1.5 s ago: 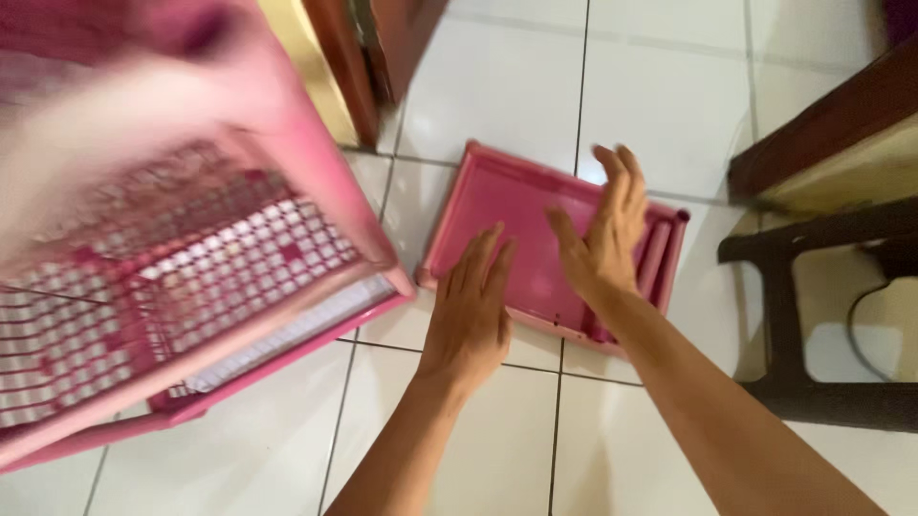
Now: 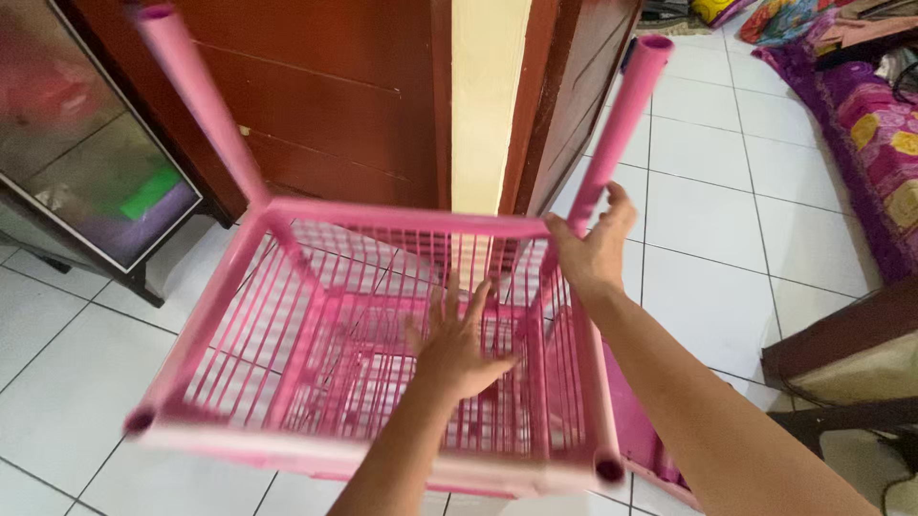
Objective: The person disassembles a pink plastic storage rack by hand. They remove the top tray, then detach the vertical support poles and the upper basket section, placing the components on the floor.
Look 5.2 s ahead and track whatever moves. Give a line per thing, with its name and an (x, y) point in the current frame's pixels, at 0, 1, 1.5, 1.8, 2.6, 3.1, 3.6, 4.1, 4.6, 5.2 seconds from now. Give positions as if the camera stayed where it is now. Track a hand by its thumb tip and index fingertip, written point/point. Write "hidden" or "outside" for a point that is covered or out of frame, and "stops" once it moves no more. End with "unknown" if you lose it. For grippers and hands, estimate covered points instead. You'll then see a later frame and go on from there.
pink plastic support pole: (617, 132) (631, 125) (620, 123) (619, 123) (612, 120) (611, 121) (705, 117) (755, 329) (727, 398) (681, 383)
pink lattice basket: (394, 344) (394, 343) (387, 347) (386, 340) (387, 339) (385, 343) (382, 351) (430, 344) stops
left hand: (517, 363)/(482, 279) (526, 228)/(509, 220) (522, 226)/(505, 222) (520, 227)/(504, 219) (516, 221)/(499, 219) (517, 223)/(499, 221) (507, 226)/(488, 219) (736, 263)/(737, 223) (687, 412)/(683, 376) (648, 433)/(641, 400)
right hand: (550, 215)/(612, 180) (560, 179)/(590, 193) (554, 174)/(588, 179) (559, 158)/(572, 185) (576, 203)/(573, 184) (560, 211)/(576, 193) (651, 197)/(664, 171) (723, 377)/(728, 363) (702, 444)/(715, 434) (684, 455)/(692, 440)

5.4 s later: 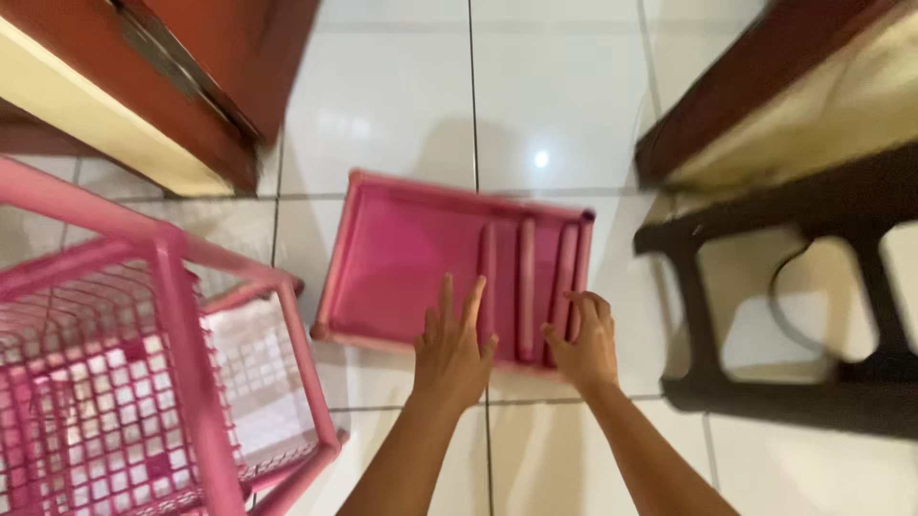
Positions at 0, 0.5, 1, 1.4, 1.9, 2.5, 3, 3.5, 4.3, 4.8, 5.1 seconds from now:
pink lattice basket: outside outside outside outside outside outside outside outside (0, 418) (11, 405) (30, 399)
right hand: (546, 328)/(567, 297) (582, 144)/(596, 5) unknown

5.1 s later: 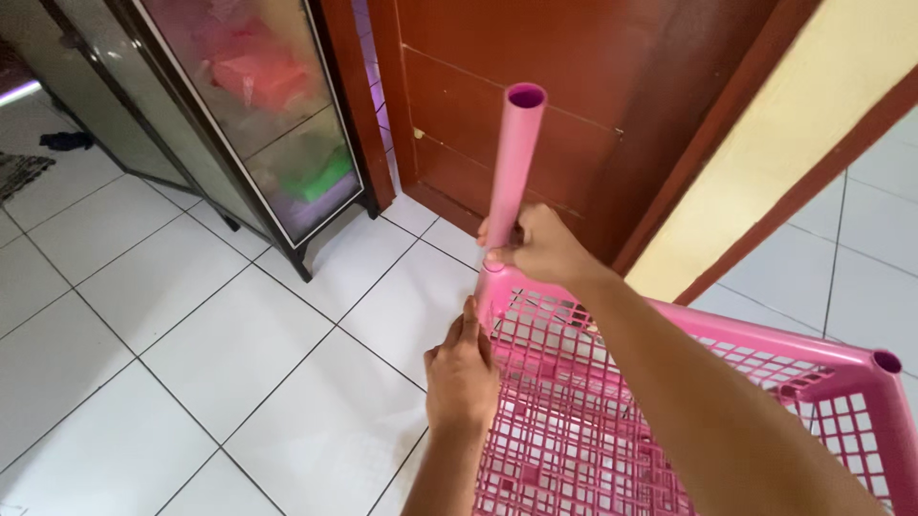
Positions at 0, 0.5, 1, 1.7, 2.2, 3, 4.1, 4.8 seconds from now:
pink plastic support pole: (511, 175) (585, 170) outside outside outside outside stops
pink lattice basket: (667, 423) (649, 436) (543, 393) (543, 393) (543, 393) (543, 393) (596, 368) (588, 362)
left hand: (482, 334)/(469, 297) (477, 338)/(472, 306) (842, 365)/(818, 323) outside/(849, 497) outside/(784, 511) outside outside outside
right hand: (493, 260)/(483, 236) (532, 241)/(550, 209) (916, 324)/outside outside outside outside outside outside

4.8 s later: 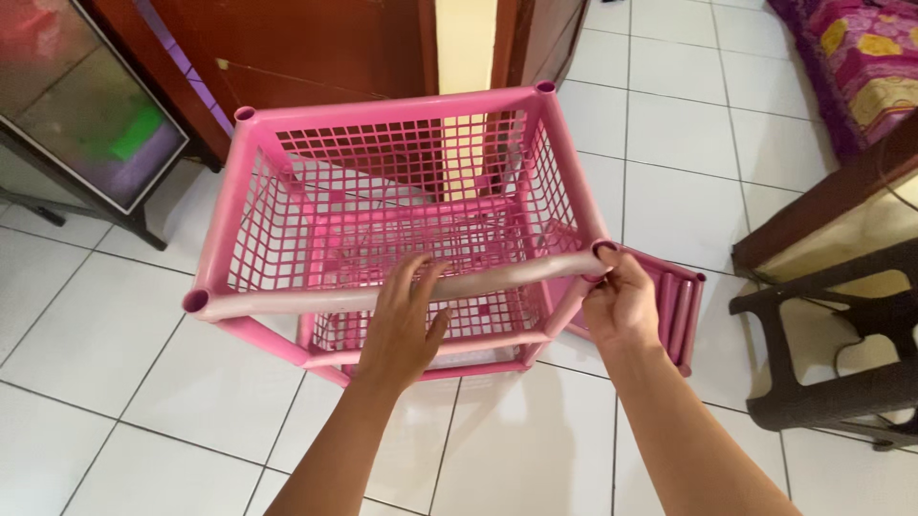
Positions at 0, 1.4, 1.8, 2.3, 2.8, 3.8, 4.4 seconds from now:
pink lattice basket: (402, 208) (435, 196) (456, 196) (457, 188) (453, 200) (407, 191) (383, 207)
pink plastic storage rack: (423, 301) (423, 301) (416, 307) (413, 309) (419, 304) (402, 314) (396, 314)
left hand: (448, 311)/(441, 264) (261, 276)/(186, 263) (238, 288)/(238, 276) (230, 282)/(256, 278) (211, 287)/(241, 272) (527, 369)/(480, 301) (449, 378)/(416, 354)
right hand: (611, 252)/(605, 247) (618, 266)/(612, 266) (626, 259)/(623, 264) (644, 257)/(633, 243) (635, 270)/(616, 251) (528, 328)/(539, 329) (478, 381)/(475, 373)

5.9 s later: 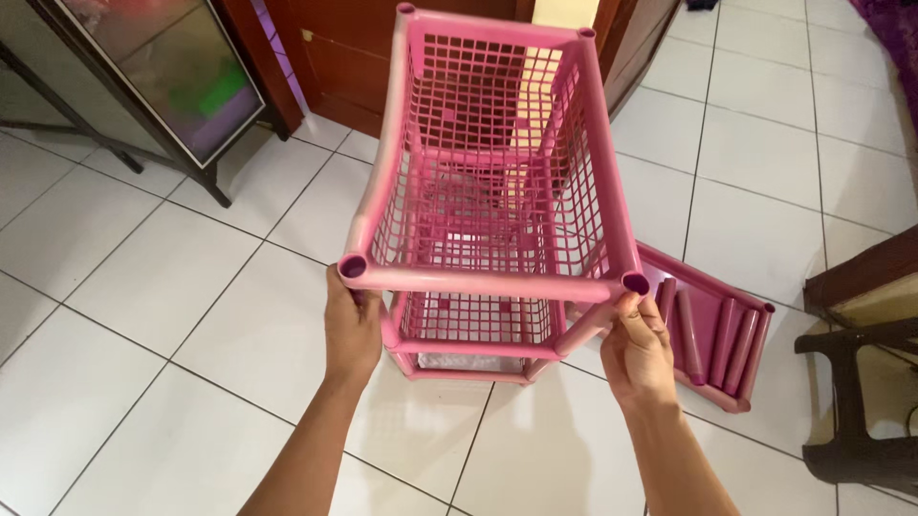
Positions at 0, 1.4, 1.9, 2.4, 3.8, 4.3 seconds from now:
pink lattice basket: (495, 165) (490, 205) (467, 216) (465, 201) (457, 196) (441, 211)
pink plastic storage rack: (473, 301) (477, 296) (466, 326) (459, 309) (454, 315) (446, 318)
left hand: (374, 280)/(364, 277) (408, 265)/(409, 282) (331, 255)/(342, 260) (279, 186)/(257, 176) (264, 241)/(258, 254) (503, 369)/(493, 353)
right hand: (634, 296)/(621, 283) (633, 272)/(701, 202) (658, 240)/(705, 178) (666, 254)/(677, 228) (655, 299)/(666, 266) (629, 346)/(659, 283)

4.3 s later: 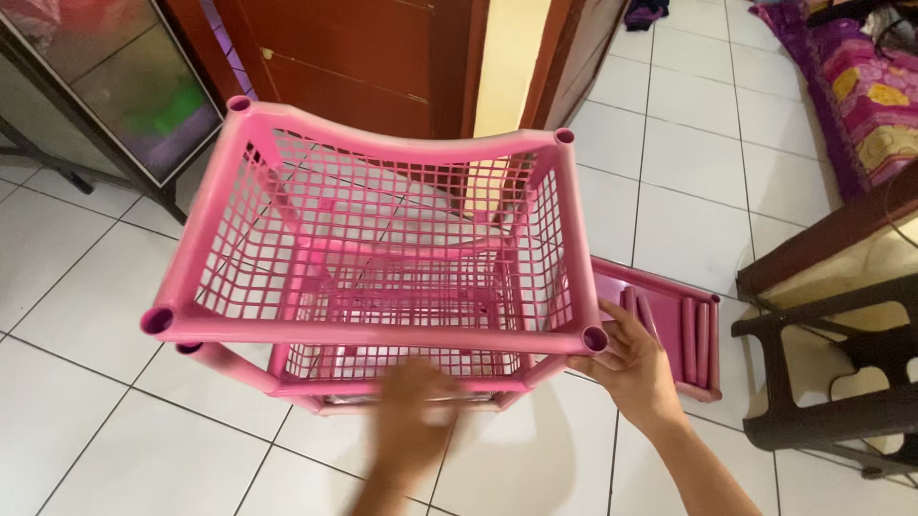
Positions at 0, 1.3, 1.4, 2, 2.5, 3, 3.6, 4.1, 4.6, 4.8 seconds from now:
pink lattice basket: (394, 236) (402, 212) (420, 219) (419, 233) (466, 121) (687, 196) (683, 182) (689, 239) (645, 280) (646, 288)
pink plastic storage rack: (409, 337) (390, 313) (391, 313) (384, 328) stops
left hand: (460, 389)/(449, 374) (545, 320)/(554, 314) (543, 314)/(551, 330) (429, 326)/(441, 305) (531, 261)/(528, 255) (681, 276)/(667, 279) (690, 241)/(629, 227) (649, 263)/(636, 274) (623, 307)/(607, 320) (619, 315)/(604, 331)
right hand: (577, 359)/(602, 297) (588, 294)/(576, 299) (594, 288)/(585, 297) (575, 331)/(572, 325) (729, 301)/(714, 252) (875, 277)/(811, 278) (852, 283)/(820, 271) (809, 300)/(799, 289) (754, 346)/(762, 313) (747, 348)/(756, 307)

